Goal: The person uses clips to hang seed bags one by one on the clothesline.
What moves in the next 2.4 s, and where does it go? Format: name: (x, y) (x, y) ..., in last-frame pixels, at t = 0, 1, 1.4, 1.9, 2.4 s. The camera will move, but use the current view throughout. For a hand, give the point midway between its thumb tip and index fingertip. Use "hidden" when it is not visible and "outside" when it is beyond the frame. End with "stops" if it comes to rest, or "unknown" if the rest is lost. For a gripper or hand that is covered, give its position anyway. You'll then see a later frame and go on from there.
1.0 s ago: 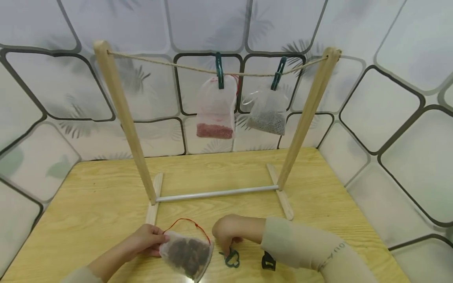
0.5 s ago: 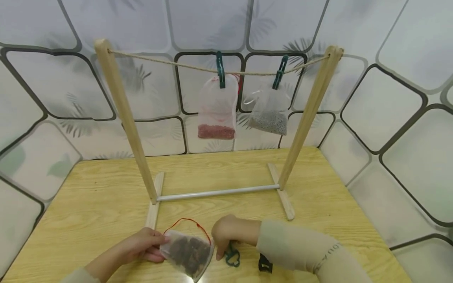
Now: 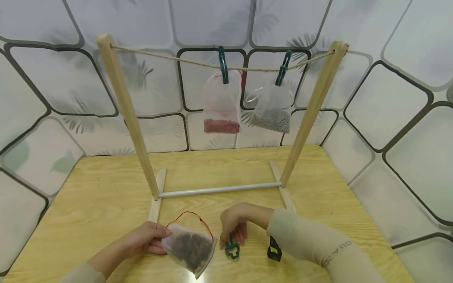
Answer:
mesh bag of dark brown seeds with red drawstring: (190, 248) (178, 224) (172, 196) (166, 174) hidden
dark green plastic clip: (232, 248) (218, 219) (212, 202) (212, 172) hidden
left hand: (173, 235) (174, 212) (166, 182) (162, 157) unknown
right hand: (228, 243) (215, 208) (210, 190) (209, 161) unknown

